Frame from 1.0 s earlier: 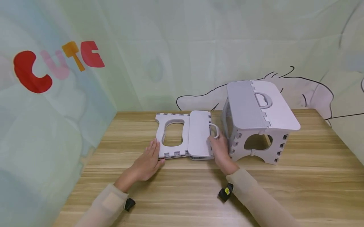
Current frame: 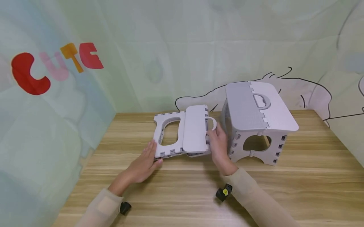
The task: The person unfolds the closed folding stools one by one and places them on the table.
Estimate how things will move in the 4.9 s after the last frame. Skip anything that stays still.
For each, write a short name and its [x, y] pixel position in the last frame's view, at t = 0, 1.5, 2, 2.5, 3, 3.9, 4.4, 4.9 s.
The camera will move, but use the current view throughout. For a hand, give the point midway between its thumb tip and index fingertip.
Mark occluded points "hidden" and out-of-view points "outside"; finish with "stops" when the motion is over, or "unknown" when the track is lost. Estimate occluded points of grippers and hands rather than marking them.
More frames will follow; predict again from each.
small gray folding stool: [183, 132] [166, 118] [159, 117] [152, 117] [149, 118] [144, 118] [142, 118] [140, 118]
left hand: [153, 150] [140, 145] [138, 143] [136, 143] [134, 144] [132, 144] stops
right hand: [203, 124] [173, 98] [160, 93] [149, 91] [144, 90] [133, 87] [127, 87] [123, 86]

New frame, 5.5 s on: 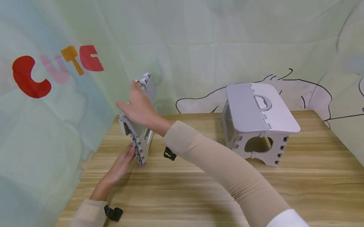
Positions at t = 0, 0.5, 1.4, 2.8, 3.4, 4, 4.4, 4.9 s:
right hand: [122, 90] [120, 90] [132, 95] [130, 143] [133, 144] [137, 143] [141, 143] [144, 143]

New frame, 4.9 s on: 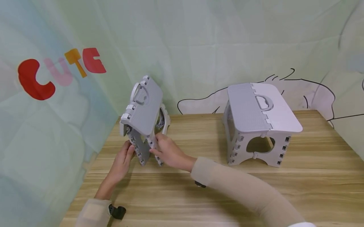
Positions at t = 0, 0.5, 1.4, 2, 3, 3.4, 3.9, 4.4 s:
small gray folding stool: [144, 120] [147, 120] [151, 121] [153, 121] [155, 122] stops
right hand: [146, 144] [149, 144] [155, 143] [158, 144] [163, 144] [164, 143] [166, 143] [167, 143]

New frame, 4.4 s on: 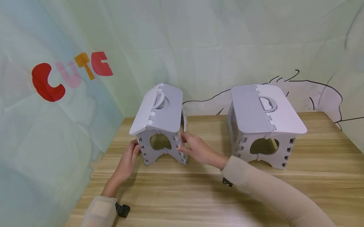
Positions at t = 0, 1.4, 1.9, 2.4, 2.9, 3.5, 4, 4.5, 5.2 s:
left hand: [135, 142] [124, 135] [122, 124] [132, 109] [143, 103] [145, 104] stops
right hand: [171, 143] [176, 126] [176, 112] [165, 102] unknown

